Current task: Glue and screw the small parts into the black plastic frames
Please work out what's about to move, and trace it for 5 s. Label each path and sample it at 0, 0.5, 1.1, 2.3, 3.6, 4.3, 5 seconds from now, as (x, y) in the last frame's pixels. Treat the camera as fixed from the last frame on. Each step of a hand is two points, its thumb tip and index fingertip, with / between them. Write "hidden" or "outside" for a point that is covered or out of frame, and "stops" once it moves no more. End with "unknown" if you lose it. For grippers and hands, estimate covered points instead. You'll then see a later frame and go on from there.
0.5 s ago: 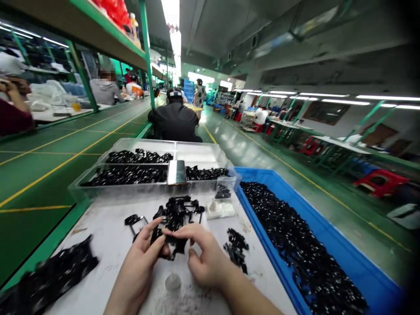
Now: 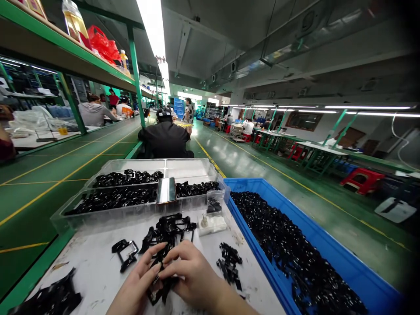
black plastic frame: (161, 276) (173, 257) (170, 265) (170, 273) stops
small white glue bottle: (162, 314) (162, 314) hidden hidden (199, 256) (193, 267) (192, 270)
left hand: (163, 257)/(164, 245) (168, 265)/(166, 248) (173, 279)/(172, 244) (175, 284)/(176, 253) (174, 283)/(171, 249) stops
right hand: (162, 281)/(158, 281) (171, 261)/(173, 256) (168, 263)/(172, 262) (179, 263)/(183, 258) (199, 258)/(203, 244) (194, 268)/(193, 258) (194, 270)/(191, 260)

